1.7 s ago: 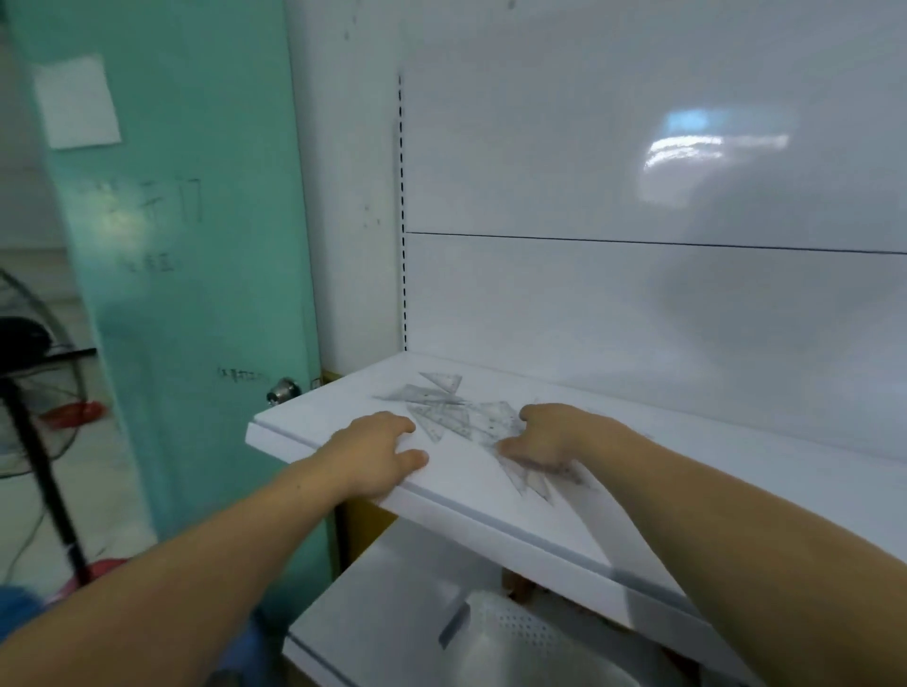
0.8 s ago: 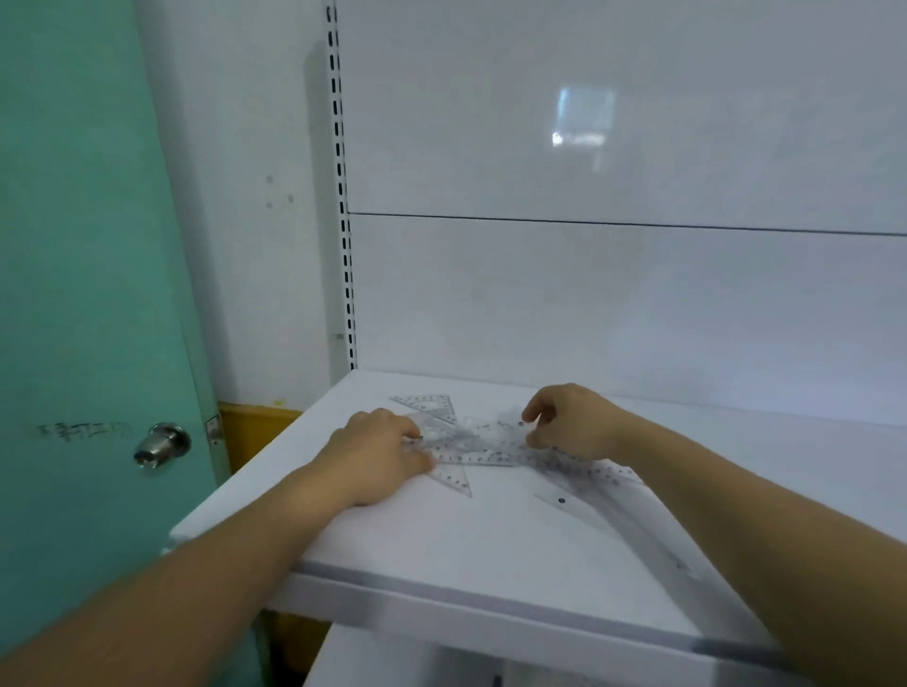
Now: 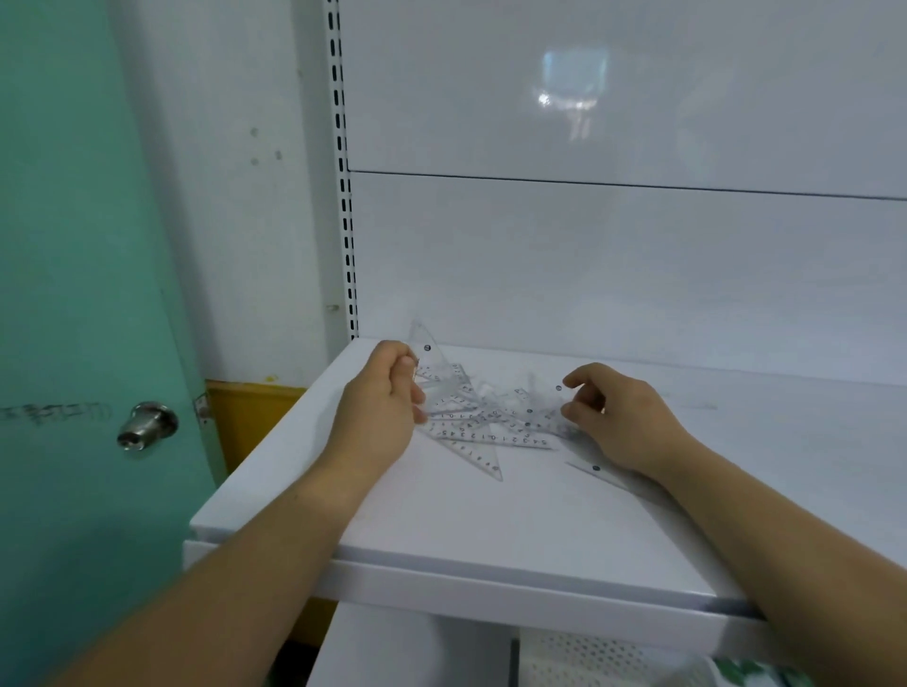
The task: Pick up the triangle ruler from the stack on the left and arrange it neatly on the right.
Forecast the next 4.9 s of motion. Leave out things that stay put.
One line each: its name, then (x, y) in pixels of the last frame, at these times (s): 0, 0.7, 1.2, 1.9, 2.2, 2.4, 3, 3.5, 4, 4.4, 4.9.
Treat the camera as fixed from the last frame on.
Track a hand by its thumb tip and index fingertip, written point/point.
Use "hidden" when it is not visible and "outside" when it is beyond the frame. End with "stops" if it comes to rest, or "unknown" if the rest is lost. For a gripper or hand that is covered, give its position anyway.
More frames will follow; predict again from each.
clear triangle ruler: (432, 371) (449, 379) (520, 399) outside outside outside outside outside hidden hidden hidden
clear triangle ruler: (536, 401) (535, 339) (607, 353) outside outside outside outside outside hidden hidden hidden
left hand: (403, 353)/(422, 364) (448, 366)/(441, 353) (480, 376)/(500, 384) outside outside outside outside outside outside (596, 518)/(529, 464) (488, 441)/(431, 388)
right hand: (566, 402)/(563, 386) (572, 365)/(573, 345) (655, 383)/(657, 363) outside outside outside outside outside outside (714, 476)/(690, 418) (527, 431)/(527, 394)

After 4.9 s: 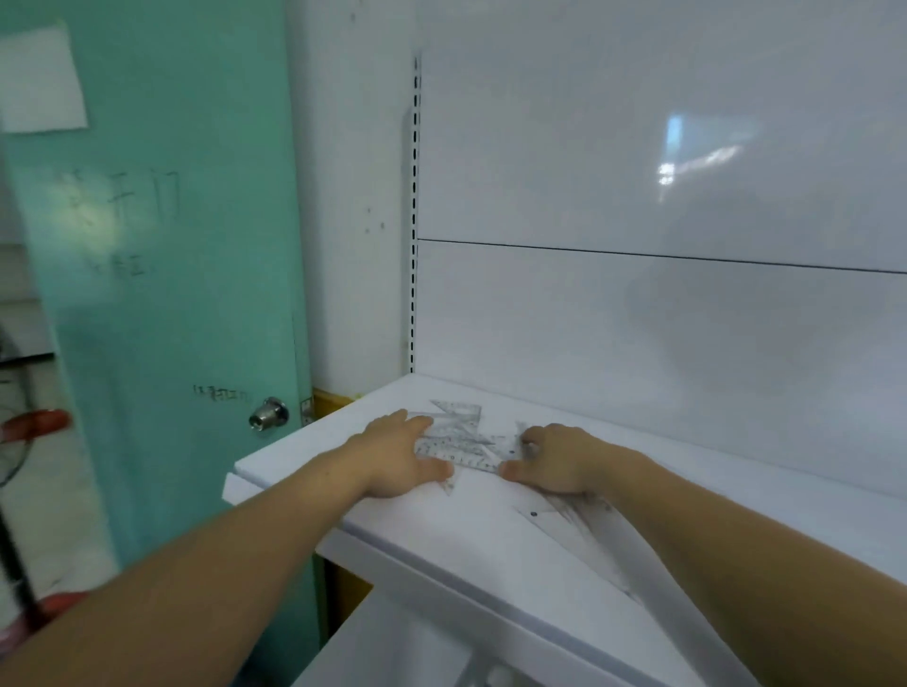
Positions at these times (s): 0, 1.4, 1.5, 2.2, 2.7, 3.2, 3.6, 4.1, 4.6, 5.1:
long clear triangle ruler: hidden (448, 442) (450, 440) (441, 411) (582, 475) hidden hidden hidden hidden hidden
long clear triangle ruler: hidden (522, 463) (518, 460) (545, 429) (704, 492) hidden hidden hidden hidden hidden
left hand: (455, 464)/(430, 413) (409, 437)/(421, 440) (409, 439)/(423, 430) (401, 407)/(422, 383) (567, 486)/(555, 422) unknown
right hand: (494, 465)/(522, 437) (543, 487)/(570, 456) (538, 487)/(561, 447) (552, 449)/(571, 398) (719, 525)/(756, 471) unknown

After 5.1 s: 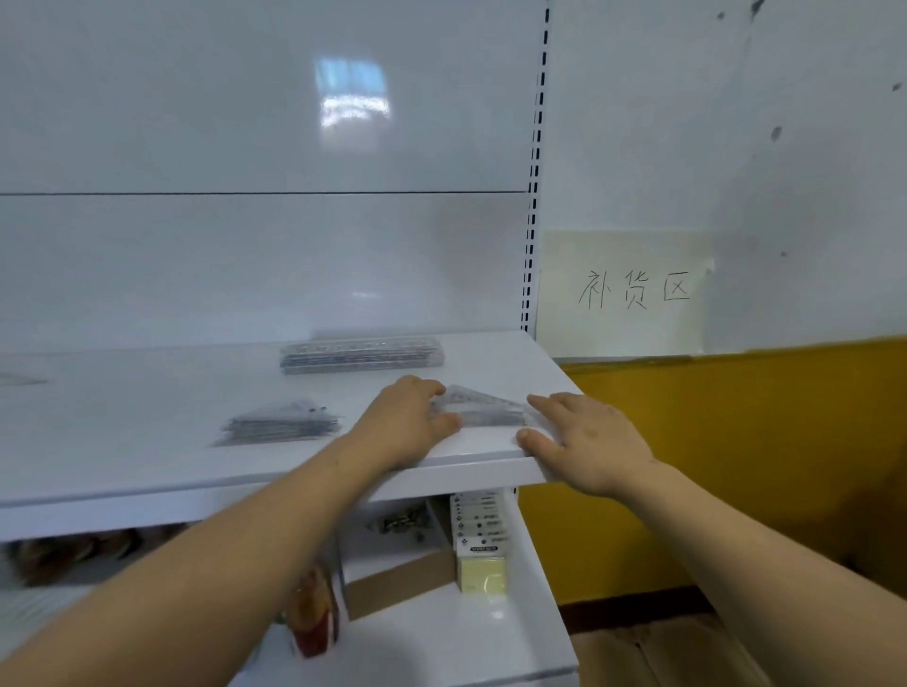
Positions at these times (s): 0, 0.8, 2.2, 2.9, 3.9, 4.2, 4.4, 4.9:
long clear triangle ruler: (478, 405) (451, 407) hidden hidden hidden hidden hidden hidden
long clear triangle ruler: (485, 411) (454, 412) hidden hidden hidden hidden hidden hidden
clear numbered triangle ruler: hidden hidden hidden outside outside outside outside (98, 493)
clear numbered triangle ruler: hidden hidden hidden outside outside outside outside (236, 492)
left hand: (460, 411)/(443, 384) (411, 393)/(396, 351) outside outside outside outside outside (64, 504)/(113, 427)
right hand: (516, 427)/(528, 388) (449, 387)/(476, 345) outside outside outside outside outside (209, 530)/(296, 456)

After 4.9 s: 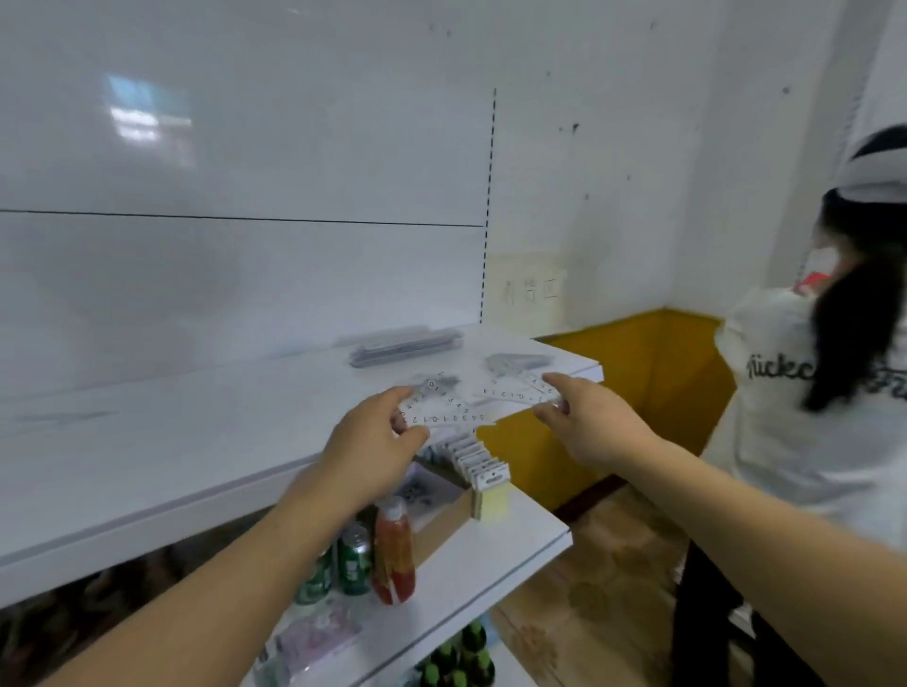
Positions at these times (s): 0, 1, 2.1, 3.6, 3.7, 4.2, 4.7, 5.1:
clear numbered triangle ruler: (437, 409) (425, 374) hidden hidden hidden hidden hidden hidden
clear numbered triangle ruler: (516, 388) (506, 361) hidden hidden hidden hidden hidden hidden
left hand: (424, 418)/(415, 374) (425, 376)/(401, 359) (200, 477)/(127, 469) outside outside outside outside outside
right hand: (531, 399)/(540, 363) (523, 355)/(515, 346) (242, 409)/(230, 384) outside outside outside outside outside

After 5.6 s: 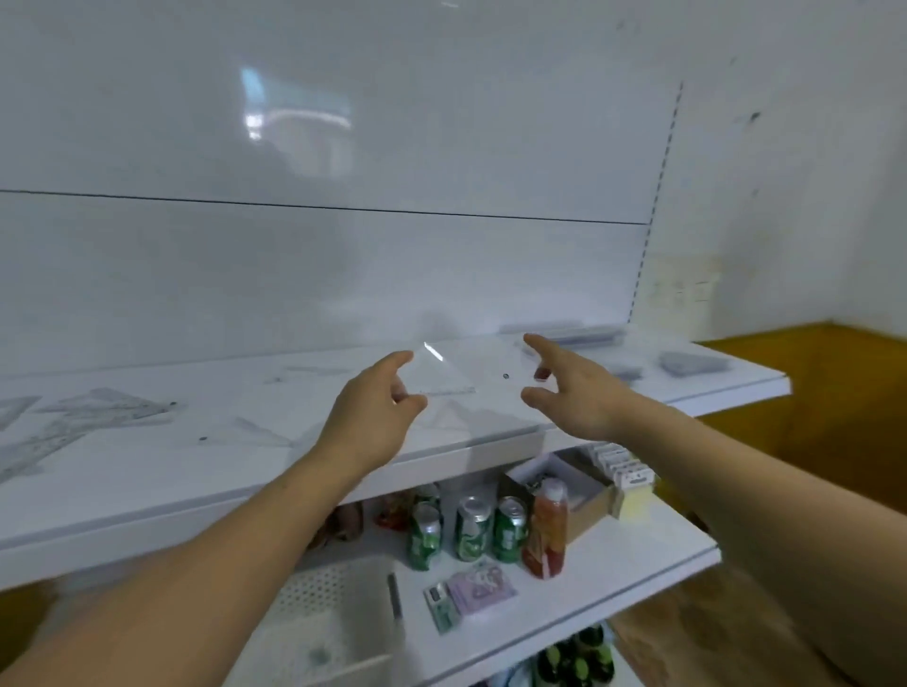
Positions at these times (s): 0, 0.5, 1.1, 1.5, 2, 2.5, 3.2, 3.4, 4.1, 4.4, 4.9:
clear triangle ruler: (432, 373) (679, 389) (611, 370) (615, 368) (611, 370) hidden hidden hidden hidden hidden hidden
long clear triangle ruler: (522, 375) (762, 386) (691, 363) (676, 363) hidden hidden hidden hidden hidden hidden hidden
clear numbered triangle ruler: hidden hidden hidden hidden hidden hidden (34, 446) (31, 445) (82, 427) (94, 415) (232, 411)
long clear triangle ruler: (245, 436) (245, 436) (245, 436) (245, 436) (245, 436) (245, 436) (193, 420) (168, 419) (203, 432) (184, 471) (320, 410)
left hand: (423, 388)/(412, 344) (671, 398)/(646, 359) (607, 373)/(582, 357) (610, 375)/(593, 356) (603, 391)/(560, 357) (381, 454)/(327, 434) (53, 453)/outside (66, 445)/outside (29, 417)/(62, 384) (26, 428)/(58, 374) (177, 419)/(200, 367)
right hand: (519, 381)/(522, 328) (777, 400)/(781, 357) (706, 363)/(703, 341) (691, 363)/(678, 350) (645, 362)/(621, 338) (436, 412)/(408, 380) (199, 411)/(179, 396) (163, 418)/(182, 403) (190, 429)/(219, 432) (151, 501)/(172, 462) (318, 416)/(314, 398)

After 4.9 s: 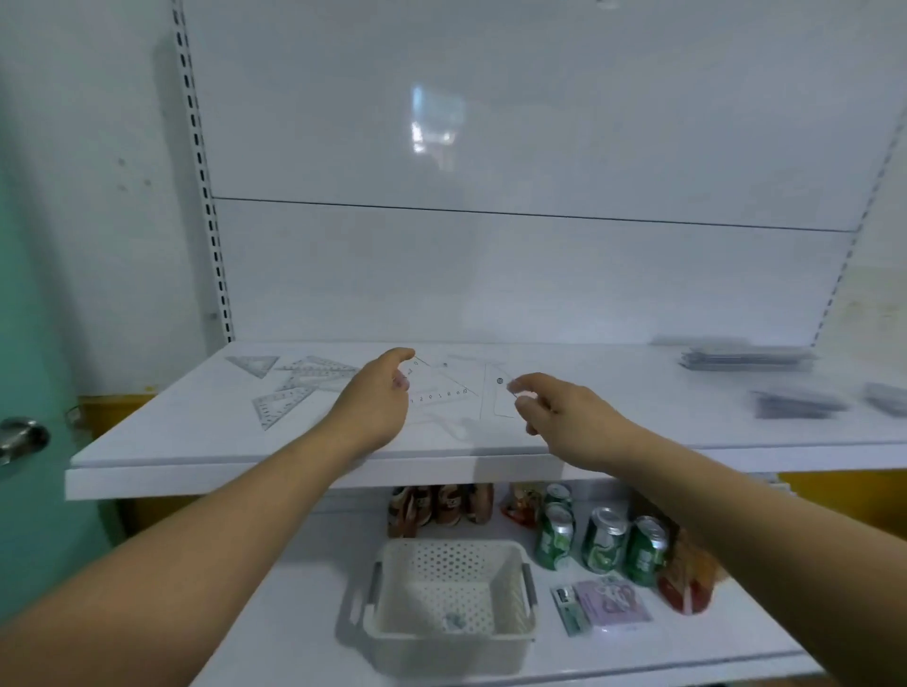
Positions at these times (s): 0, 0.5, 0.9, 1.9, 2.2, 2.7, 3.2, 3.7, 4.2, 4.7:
clear numbered triangle ruler: (432, 384) (777, 412) outside (791, 395) (792, 397) (805, 396) hidden hidden hidden hidden
long clear triangle ruler: (510, 392) outside outside (888, 400) (893, 400) (906, 400) hidden hidden hidden hidden
clear numbered triangle ruler: hidden hidden hidden hidden hidden hidden hidden (350, 374) (350, 374) (321, 359)
left hand: (396, 384)/(411, 344) (771, 437)/(755, 358) outside (797, 400)/(760, 371) (791, 410)/(753, 377) (811, 403)/(761, 370) (741, 423)/(683, 389) (476, 445)/(426, 429) (314, 404)/(270, 378) (286, 397)/(273, 382)
right hand: (513, 397)/(503, 381) outside outside outside/(886, 379) outside/(888, 374) outside/(898, 370) (774, 391)/(734, 355) (524, 407)/(504, 374) (356, 387)/(357, 362) (326, 368)/(334, 352)

